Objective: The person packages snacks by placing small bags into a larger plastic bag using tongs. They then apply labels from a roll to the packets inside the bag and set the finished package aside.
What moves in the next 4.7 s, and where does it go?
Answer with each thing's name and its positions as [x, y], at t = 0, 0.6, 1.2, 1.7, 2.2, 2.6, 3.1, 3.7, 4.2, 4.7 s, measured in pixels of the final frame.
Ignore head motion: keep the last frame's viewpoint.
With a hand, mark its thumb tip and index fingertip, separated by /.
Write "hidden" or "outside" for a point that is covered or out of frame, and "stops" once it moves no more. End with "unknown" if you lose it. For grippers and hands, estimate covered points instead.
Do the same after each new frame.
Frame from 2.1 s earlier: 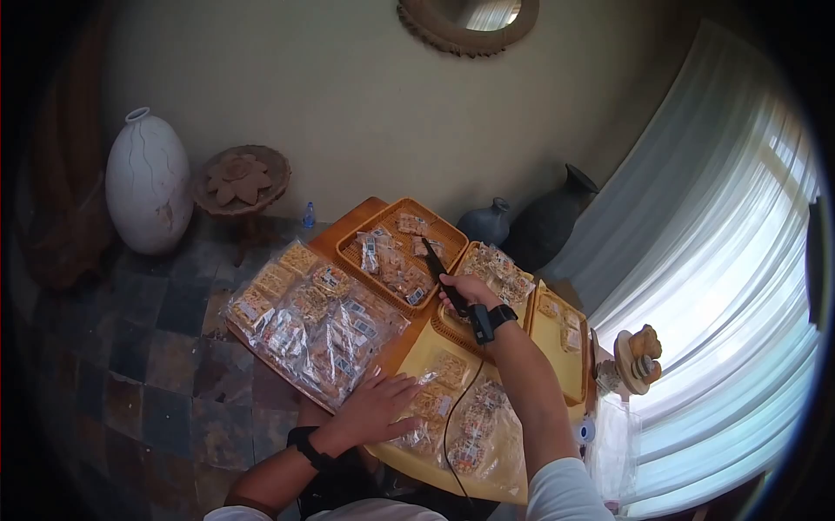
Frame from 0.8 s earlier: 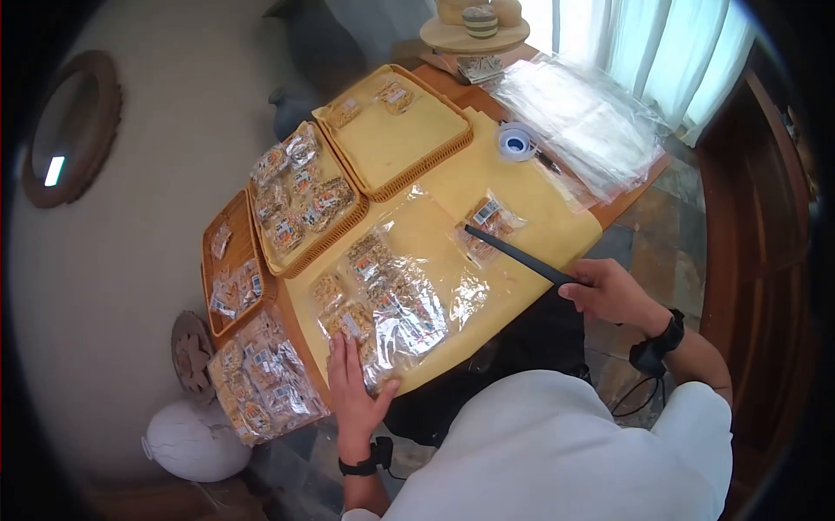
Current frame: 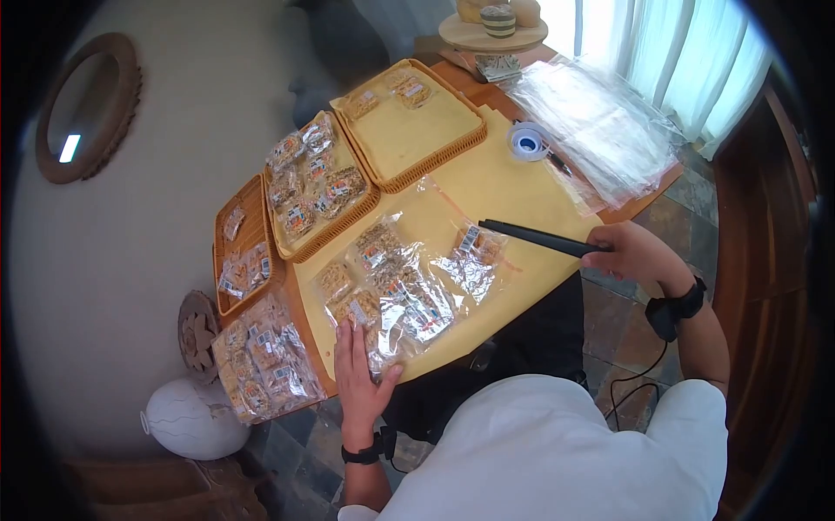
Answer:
black tongs: [541, 238] [549, 266] [538, 246] [540, 240] [503, 213] [291, 219] [247, 229] [242, 222] [499, 191] [540, 235]
small snack packet: [476, 254] [473, 269] [475, 270] stops
small snack packet: [234, 223] [234, 223] [234, 223] [234, 223] [234, 223] [234, 223] [234, 223] [221, 220] [425, 168] [495, 192]
right hand: [588, 260]/[598, 260] [601, 285]/[610, 276] [586, 268]/[593, 254] [586, 265]/[593, 247] [558, 234]/[559, 225] [305, 211]/[328, 220] [243, 228]/[256, 232] [239, 221]/[250, 224] [527, 209]/[535, 227] [566, 260]/[577, 273]

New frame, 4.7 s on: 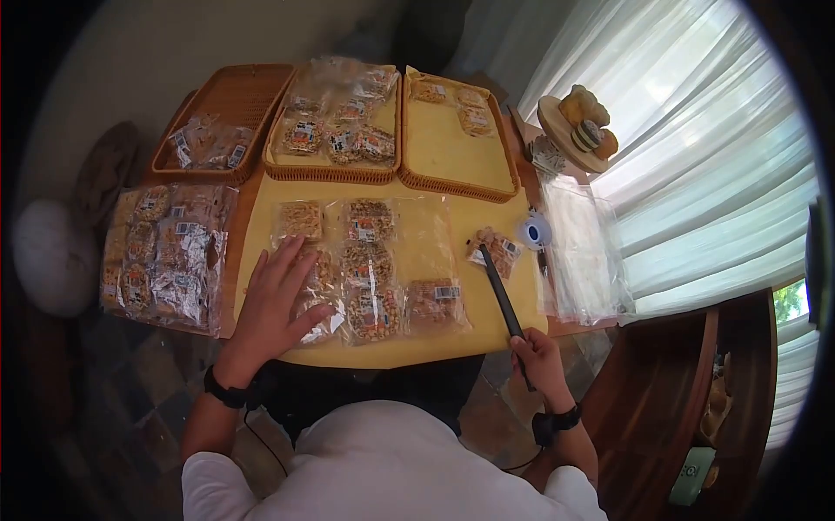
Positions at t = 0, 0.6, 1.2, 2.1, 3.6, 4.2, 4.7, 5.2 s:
black tongs: [504, 306] [476, 301] [500, 280] [496, 254] [451, 192] [203, 155] [208, 116] [274, 92]
small snack packet: [493, 251] [451, 250] [433, 248] [427, 257] [426, 267] stops
left hand: [329, 312]/[311, 253] [323, 312]/[305, 255] [326, 312]/[307, 254] [379, 316]/[376, 244] [281, 304]/[264, 249] [271, 310]/[248, 254] stops
right hand: [513, 338]/[514, 351] [500, 335]/[502, 344] [521, 318]/[528, 316] [530, 278]/[534, 267] [493, 226]/[497, 233] [223, 157]/[250, 146] [236, 112]/[257, 97] [308, 73]/[310, 66]

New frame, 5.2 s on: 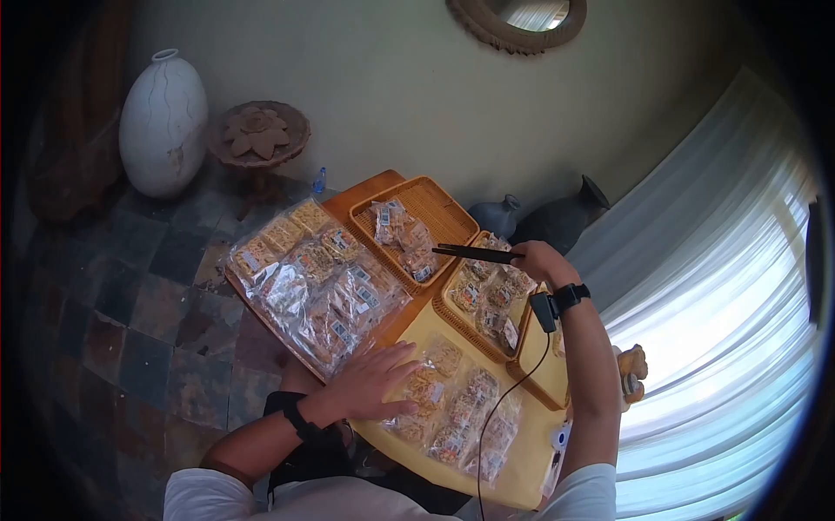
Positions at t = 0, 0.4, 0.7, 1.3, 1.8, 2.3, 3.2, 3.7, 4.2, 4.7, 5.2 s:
black tongs: [479, 254] [478, 256] [463, 260] [453, 261] [456, 265] [467, 284] [554, 471] [557, 461] [558, 462] [549, 453] [548, 463]
small snack packet: [419, 264] [419, 264] [419, 264] [419, 266] [420, 266] [427, 261] [537, 434] [535, 423] [537, 428] [530, 414] [519, 430]
left hand: [414, 408]/[417, 361] [414, 401]/[413, 361] [415, 400]/[413, 361] [413, 396]/[409, 360] [411, 392]/[406, 358] [412, 393]/[407, 359] [441, 421]/[455, 386] [503, 440]/[514, 434] [509, 428]/[517, 428] [519, 427]/[524, 423] [523, 430]/[527, 426]
right hand: [511, 264]/[511, 256] [511, 258]/[507, 261] [494, 263]/[490, 267] [481, 269]/[490, 275] [479, 274]/[485, 280] [482, 299]/[484, 307] [559, 484]/[554, 491] [563, 473]/[559, 480] [563, 475]/[559, 485] [550, 466]/[544, 475] [550, 478]/[547, 489]

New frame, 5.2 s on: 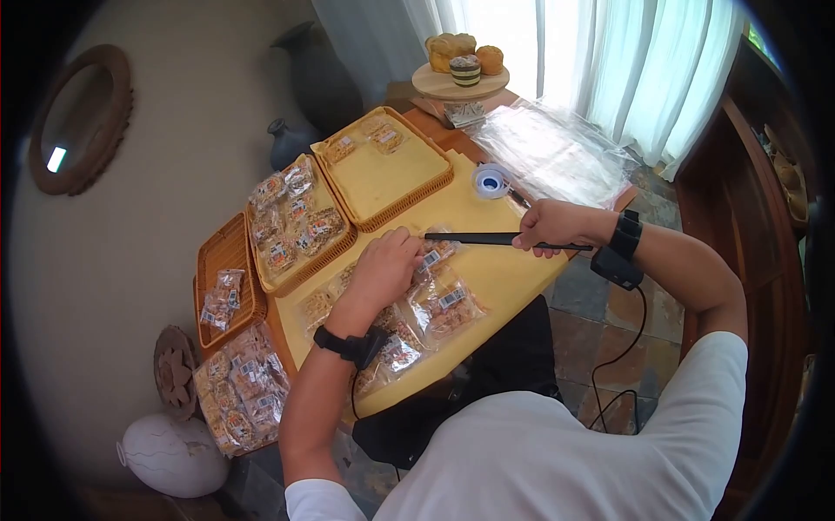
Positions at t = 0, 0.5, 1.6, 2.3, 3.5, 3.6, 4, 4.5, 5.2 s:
black tongs: [489, 238] [472, 228] [481, 234] [467, 237] [466, 238] [463, 237] [470, 227] [467, 217] [485, 225]
small snack packet: [434, 250] [410, 254] [403, 246] [403, 246] [398, 247] [399, 246] [390, 251] stops
left hand: [419, 261]/[414, 255] [396, 257]/[396, 237] [400, 261]/[383, 236] unknown
right hand: [513, 243]/[531, 251] [498, 227]/[516, 231] [520, 225]/[516, 206] [505, 233]/[502, 218] [498, 250]/[508, 238] [494, 248]/[506, 239] [502, 247]/[514, 235] [494, 240]/[503, 229] [484, 196]/[484, 187]

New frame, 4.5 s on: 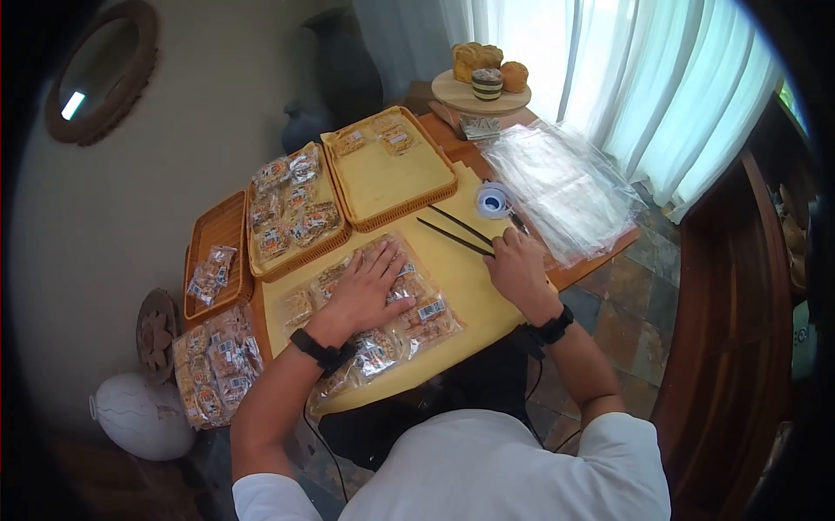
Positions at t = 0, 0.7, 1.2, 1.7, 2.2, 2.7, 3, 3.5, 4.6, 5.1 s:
black tongs: [463, 233] [480, 245] stops
roll of white labels: [492, 202] [479, 198] [408, 298] [387, 306] [392, 297] [392, 303] [413, 283] [394, 305] [379, 306] [371, 309]
left hand: [412, 301]/[400, 254] [409, 309]/[401, 271] [380, 309]/[399, 298] [380, 309]/[381, 282] [385, 318]/[374, 283] [362, 312]/[357, 296] [381, 327]/[375, 312] [387, 318]/[380, 317] [389, 326]/[370, 309] [379, 331]/[369, 320]
right hand: [486, 261]/[498, 252] [484, 215]/[486, 205] [418, 329]/[415, 311] [405, 331]/[408, 315] [409, 319]/[406, 306] [405, 327]/[405, 315] [416, 309]/[415, 292] [410, 326]/[407, 315] [395, 316]/[392, 315] [391, 323]/[387, 310]

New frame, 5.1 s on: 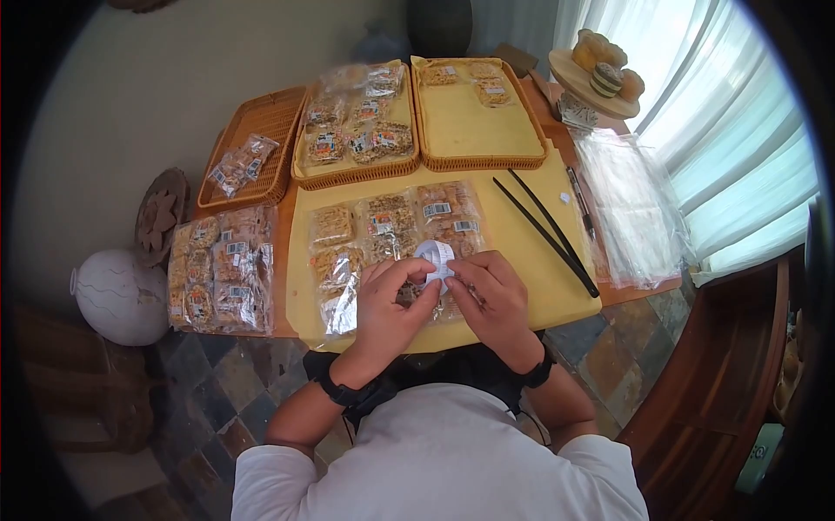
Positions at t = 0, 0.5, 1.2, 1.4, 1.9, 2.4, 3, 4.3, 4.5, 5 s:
roll of white labels: [434, 259] [423, 265] [439, 260] [437, 265] [432, 263] [429, 260] [420, 267] [406, 265] [420, 263] [541, 189]
left hand: [432, 286]/[426, 271] [436, 291]/[438, 283] [432, 281]/[423, 273] [427, 278]/[423, 269] [431, 282]/[429, 273] [433, 286]/[433, 277] [435, 296]/[435, 286] [405, 280]/[406, 273] [417, 279]/[418, 274] [423, 283]/[429, 267]
right hand: [450, 282]/[453, 268] [450, 289]/[448, 272] [442, 292]/[444, 287] [452, 287]/[450, 283] [447, 288]/[452, 282] [450, 283]/[449, 265] [450, 289]/[452, 281] [472, 257]/[464, 243] [456, 271]/[460, 256] [533, 208]/[546, 205]

